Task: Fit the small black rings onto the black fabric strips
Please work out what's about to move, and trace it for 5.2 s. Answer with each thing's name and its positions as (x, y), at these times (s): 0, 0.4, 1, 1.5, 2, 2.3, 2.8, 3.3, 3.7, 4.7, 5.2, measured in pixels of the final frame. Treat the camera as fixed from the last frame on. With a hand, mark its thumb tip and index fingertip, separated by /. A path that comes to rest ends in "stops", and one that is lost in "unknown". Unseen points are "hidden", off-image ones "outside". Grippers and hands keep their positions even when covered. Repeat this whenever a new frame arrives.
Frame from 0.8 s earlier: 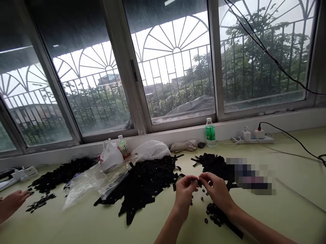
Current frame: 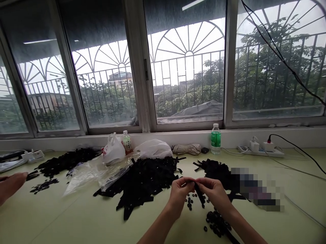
black fabric strip: (199, 193) (199, 195) (199, 194) (174, 184) (174, 185) (174, 186) (175, 187) (175, 187) hidden hidden hidden
black fabric strip: hidden hidden (228, 197) (228, 197) (226, 196) (225, 196) (221, 186) (210, 186) (202, 194) (199, 194) (199, 195)
left hand: (196, 184)/(196, 183) (197, 185)/(195, 183) (198, 183)/(194, 188) (173, 170)/(171, 170) (187, 185)/(191, 185) (195, 194)/(199, 197) (203, 216)/(207, 221) (209, 218)/(209, 217) (199, 187)/(196, 189) (198, 188)/(195, 186) (199, 188)/(196, 190)
right hand: (195, 183)/(193, 184) (195, 183)/(192, 183) (194, 185)/(194, 188) (218, 172)/(218, 175) (233, 194)/(232, 193) (232, 198)/(229, 197) (218, 182)/(216, 181) (208, 187)/(203, 181) (199, 194)/(193, 181) (197, 195)/(192, 182) (196, 196)/(191, 184)

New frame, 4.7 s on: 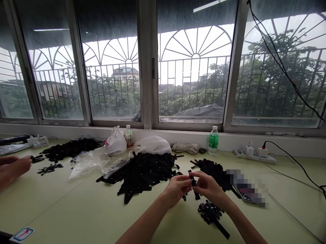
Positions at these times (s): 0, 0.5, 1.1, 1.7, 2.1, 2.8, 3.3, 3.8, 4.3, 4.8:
right hand: (192, 187)/(188, 176) (191, 188)/(187, 177) (191, 188)/(187, 176) (196, 181)/(192, 171) (203, 193)/(200, 192) (202, 192)/(201, 195) (203, 192)/(201, 194) (204, 192)/(201, 194) (201, 187)/(200, 191) (193, 181)/(194, 184)

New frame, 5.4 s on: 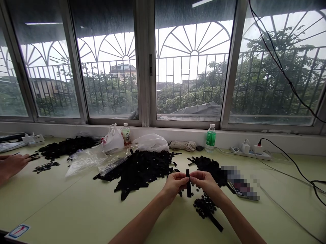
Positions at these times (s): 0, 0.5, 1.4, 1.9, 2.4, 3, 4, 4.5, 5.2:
black fabric strip: (188, 183) (188, 183) (189, 183) (189, 184) (189, 184) (186, 180) (168, 174) stops
black fabric strip: hidden hidden hidden hidden hidden hidden hidden (217, 188) (220, 182)
left hand: (191, 179)/(189, 179) (191, 178)/(189, 180) (192, 179)/(187, 182) (192, 180)/(188, 182) (192, 180)/(187, 183) (188, 174)/(184, 177) (163, 171)/(166, 169) (182, 182)/(184, 181) (189, 189)/(190, 183)
right hand: (188, 178)/(189, 179) (189, 178)/(190, 179) (186, 180)/(192, 182) (187, 181)/(192, 183) (187, 181)/(193, 183) (187, 177)/(190, 180) (203, 170)/(203, 173) (217, 178)/(220, 182) (220, 179)/(217, 177)

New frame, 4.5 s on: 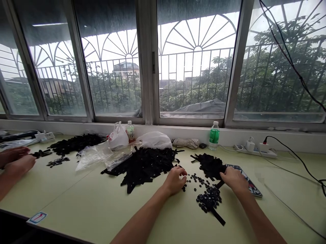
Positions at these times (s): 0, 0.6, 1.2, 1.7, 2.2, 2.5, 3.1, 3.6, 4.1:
black fabric strip: (220, 184) (223, 178) (207, 174) (206, 176) (204, 178) (201, 180) (199, 182) (197, 183) (196, 180)
left hand: (185, 177)/(187, 177) (191, 184)/(193, 179) (188, 182)/(190, 183) (188, 184)/(192, 185) (188, 184)/(190, 184) (187, 183)/(186, 185) (189, 184)/(186, 185) (190, 184)/(188, 185) (189, 182)/(190, 183)
right hand: (220, 174)/(222, 178) (222, 176)/(220, 173) (208, 174)/(205, 170) (203, 177)/(201, 168) (201, 178)/(199, 169) (199, 176)/(196, 169) (198, 180)/(194, 175) (197, 181)/(192, 176) (197, 183)/(191, 176)

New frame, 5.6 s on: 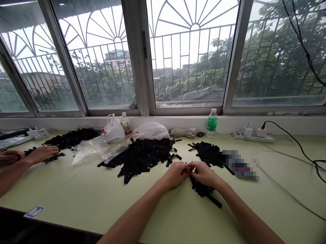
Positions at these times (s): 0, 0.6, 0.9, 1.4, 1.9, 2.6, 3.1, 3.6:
left hand: (188, 174)/(190, 176) (187, 175)/(189, 177) (188, 177)/(189, 178) (187, 178)/(189, 179) (187, 182)/(188, 182) (186, 181)/(189, 183) (188, 184)/(192, 182) (188, 184)/(193, 182)
right hand: (194, 173)/(189, 175) (195, 174)/(190, 176) (194, 174)/(189, 177) (195, 173)/(188, 176) (195, 169)/(187, 166) (195, 170)/(187, 166) (193, 172)/(185, 171) (193, 171)/(186, 170)

